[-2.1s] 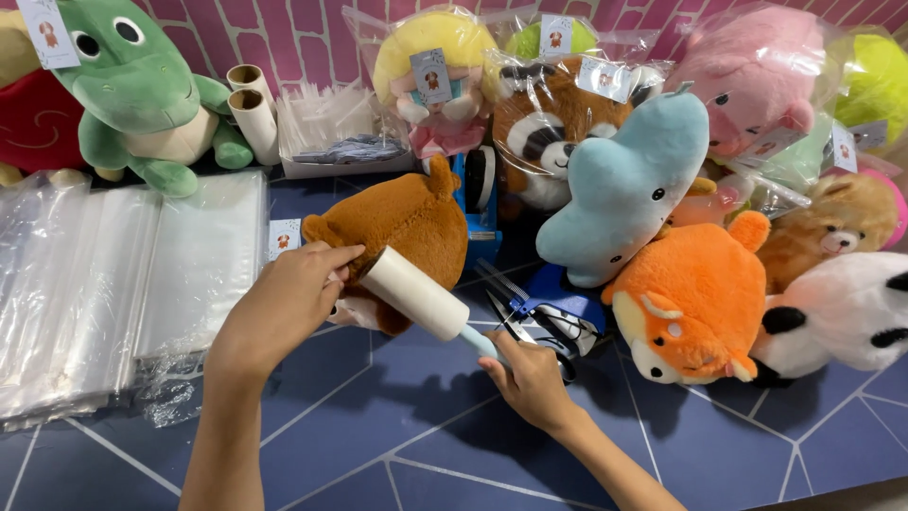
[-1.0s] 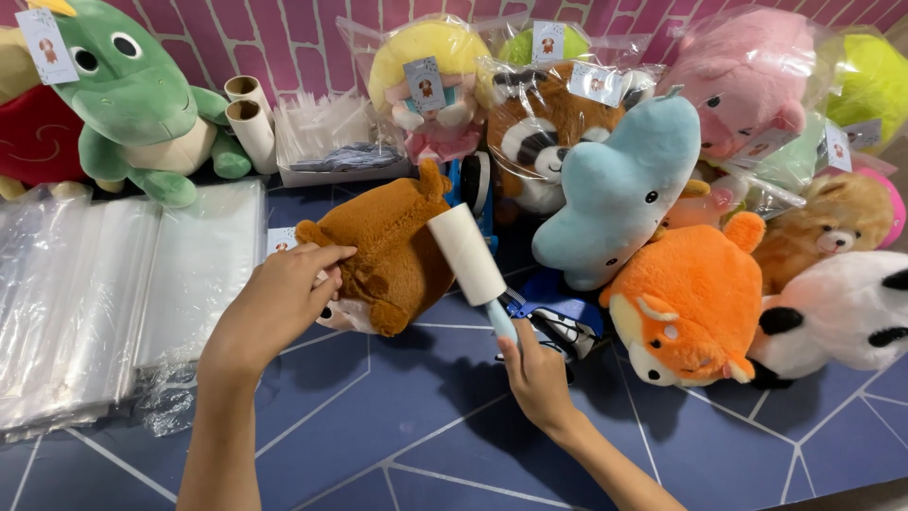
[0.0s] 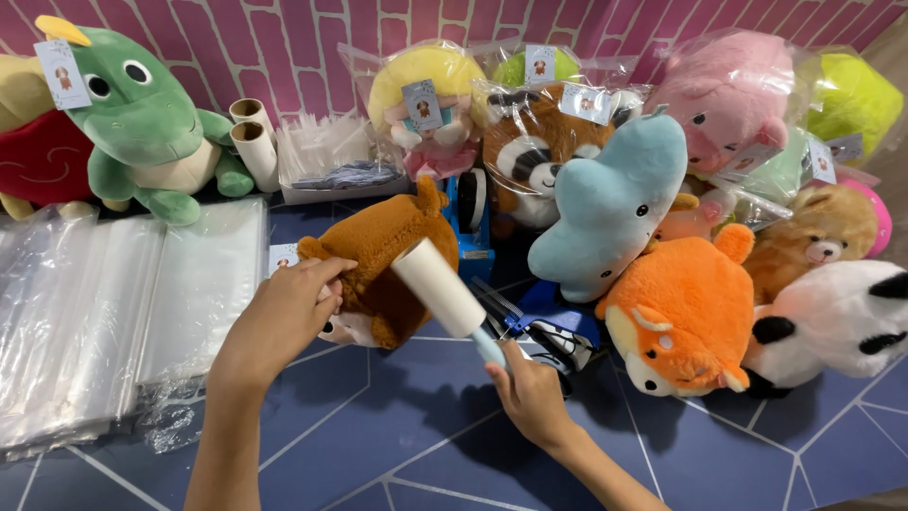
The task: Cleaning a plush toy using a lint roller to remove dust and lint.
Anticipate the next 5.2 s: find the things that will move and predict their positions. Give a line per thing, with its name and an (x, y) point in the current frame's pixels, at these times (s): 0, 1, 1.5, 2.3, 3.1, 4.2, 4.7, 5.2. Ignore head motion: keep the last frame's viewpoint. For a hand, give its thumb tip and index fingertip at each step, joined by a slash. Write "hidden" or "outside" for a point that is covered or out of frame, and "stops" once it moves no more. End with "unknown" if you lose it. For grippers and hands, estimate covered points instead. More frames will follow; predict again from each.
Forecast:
white lint roller with light blue handle: (451, 302) (461, 284) (478, 276) (421, 331) (455, 290) (427, 327) (410, 347) (410, 350)
right hand: (491, 367)/(495, 355) (489, 350)/(496, 341) (505, 343)/(510, 334) (473, 385)/(480, 362) (491, 352)/(502, 335) (476, 373)/(485, 354) (463, 390)/(480, 376) (465, 391)/(477, 376)

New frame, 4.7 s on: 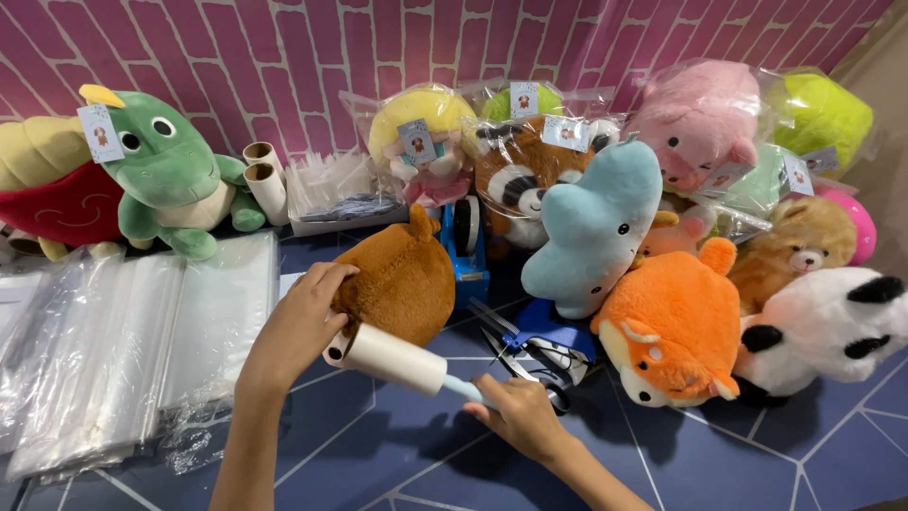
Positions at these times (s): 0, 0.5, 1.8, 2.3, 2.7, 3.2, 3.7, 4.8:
white lint roller with light blue handle: (411, 366) (411, 369) (472, 300) (464, 308) (465, 305) (479, 296) (513, 278) (463, 312)
left hand: (337, 316)/(356, 275) (335, 316)/(353, 281) (338, 324)/(360, 297) (338, 320)/(358, 298) (327, 300)/(335, 284) (357, 322)/(348, 302) (336, 306)/(349, 298) (319, 308)/(333, 305)
right hand: (463, 406)/(478, 392) (464, 406)/(475, 392) (505, 360)/(508, 353) (504, 362)/(508, 356) (505, 361)/(504, 358) (516, 354)/(503, 353) (531, 342)/(516, 346) (501, 370)/(497, 363)

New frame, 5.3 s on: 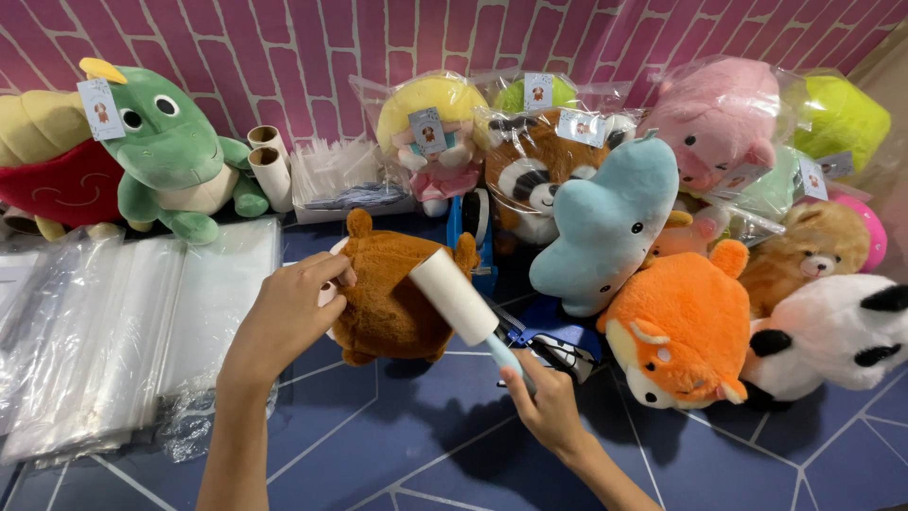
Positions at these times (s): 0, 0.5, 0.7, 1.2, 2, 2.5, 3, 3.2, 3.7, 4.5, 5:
white lint roller with light blue handle: (465, 312) (458, 318) (420, 365) (411, 375) (469, 310) (474, 306) (477, 303) (418, 362) (468, 309) (439, 344) (429, 359)
left hand: (328, 299)/(344, 296) (328, 303)/(346, 301) (327, 304)/(345, 300) (333, 300)/(347, 298) (328, 300)/(337, 301) (327, 302)/(337, 300) (335, 296)/(338, 296) (332, 297)/(331, 297) (332, 289)/(331, 287) (322, 289)/(323, 284) (332, 292)/(333, 287)
right hand: (506, 371)/(501, 361) (493, 383)/(495, 370) (475, 406)/(476, 391) (467, 411)/(470, 394) (501, 372)/(499, 364) (505, 368)/(503, 362) (509, 362)/(511, 359) (467, 405)/(478, 385) (500, 369)/(499, 365) (489, 389)/(490, 375) (485, 398)/(484, 382)

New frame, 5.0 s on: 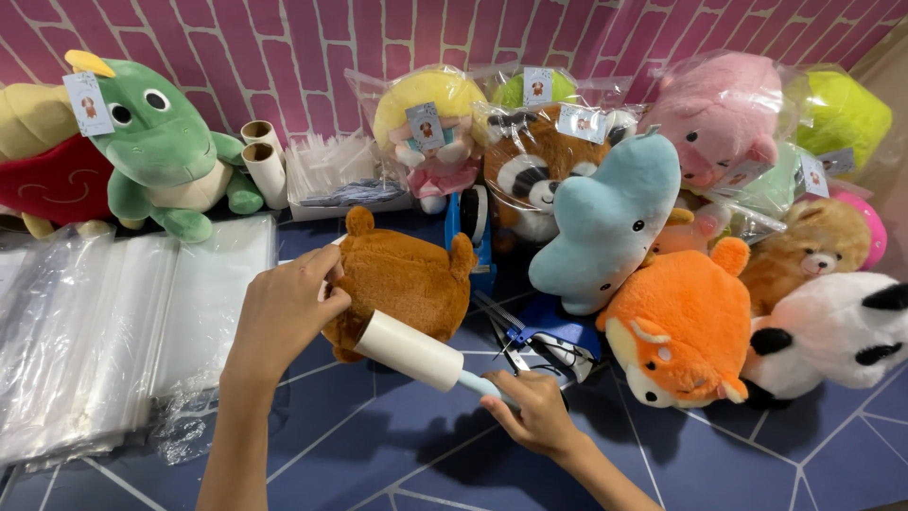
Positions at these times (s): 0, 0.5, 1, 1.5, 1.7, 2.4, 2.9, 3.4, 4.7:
white lint roller with light blue handle: (427, 359) (430, 358) (416, 370) (423, 358) (412, 376) (475, 305) (409, 381) (411, 377) (473, 314)
left hand: (328, 292)/(329, 287) (330, 292)/(331, 288) (334, 287)/(332, 281) (335, 290)/(331, 284) (335, 291)/(332, 286) (334, 291)/(333, 286) (331, 291)/(330, 287) (319, 291)/(337, 300) (320, 267)/(330, 263)
right hand: (484, 398)/(482, 381) (491, 393)/(482, 375) (474, 402)/(476, 385) (476, 398)/(479, 377) (470, 409)/(475, 388) (513, 368)/(505, 356) (468, 409)/(476, 391) (469, 406)/(475, 386) (515, 374)/(505, 358)

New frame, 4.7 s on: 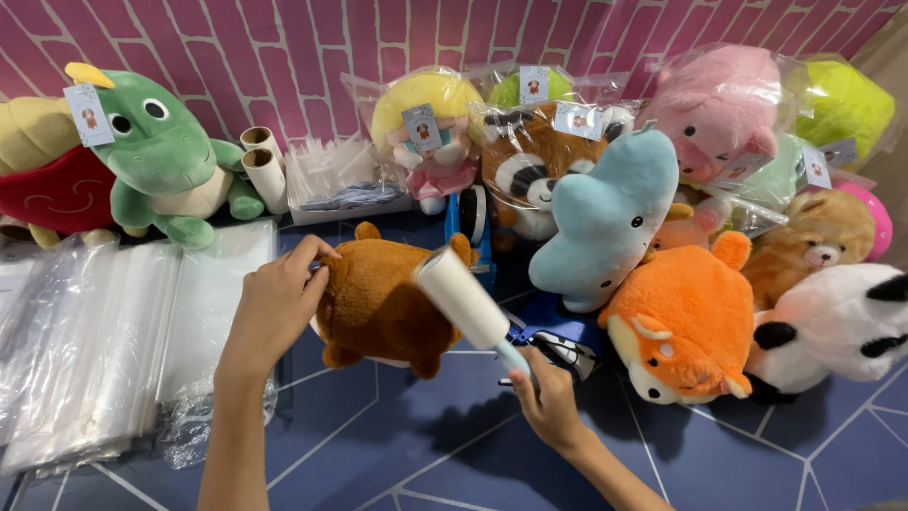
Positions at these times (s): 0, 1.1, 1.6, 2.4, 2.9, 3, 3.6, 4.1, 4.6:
brown monkey plush toy: (387, 301) (397, 299) (398, 297) (397, 298) (392, 291) (383, 288) (385, 282) (377, 276) (376, 272)
white lint roller with light blue handle: (472, 314) (416, 379) (423, 366) (495, 291) (493, 294) (475, 307) (429, 351) (424, 354) (431, 349)
left hand: (319, 270)/(329, 267) (331, 270)/(331, 266) (332, 270)/(332, 265) (328, 267)/(334, 267) (314, 262)/(317, 262) (306, 264)/(309, 262) (299, 269)/(302, 269) (283, 273)/(290, 271) (279, 274)/(290, 273)
right hand: (515, 373)/(506, 358) (474, 408)/(477, 390) (479, 401)/(480, 385) (521, 358)/(509, 361) (515, 362)/(502, 363) (503, 375)/(494, 371) (483, 404)/(470, 390) (471, 413)/(467, 389) (478, 407)/(471, 385)

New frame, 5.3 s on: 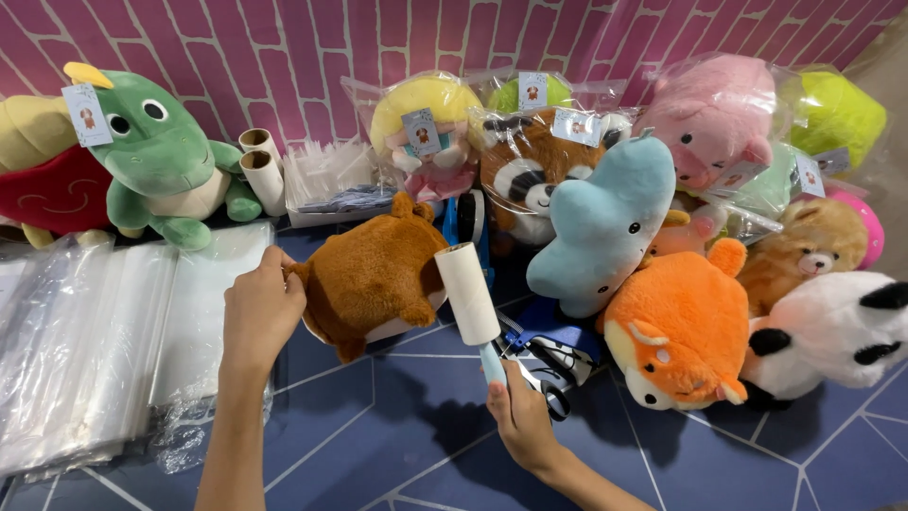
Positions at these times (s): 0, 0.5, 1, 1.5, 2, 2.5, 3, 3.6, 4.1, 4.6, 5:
brown monkey plush toy: (373, 278) (379, 277) (377, 281) (371, 289) (368, 285) (352, 286) (362, 286) (384, 292) (397, 294) (392, 288) (394, 288)
white lint roller with light blue handle: (474, 312) (445, 347) (453, 334) (454, 334) (464, 317) (461, 315) (466, 314) (461, 319) (452, 335) (465, 319) (462, 325)
left hand: (284, 279)/(292, 279) (285, 279)/(293, 280) (287, 280)/(297, 281) (281, 281)/(289, 279) (286, 280)/(295, 280) (290, 270)/(294, 274) (315, 269)/(315, 272) (360, 275)/(351, 277) (390, 284)/(380, 286) (339, 351)/(326, 319) (330, 294)/(337, 293)
right hand: (498, 383)/(485, 372) (485, 407)/(479, 384) (490, 397)/(482, 376) (492, 396)/(484, 383) (494, 386)/(489, 371) (493, 385)/(487, 369) (498, 382)/(484, 369) (492, 389)/(487, 369) (491, 397)/(485, 376) (495, 387)/(489, 371) (492, 395)/(490, 369)

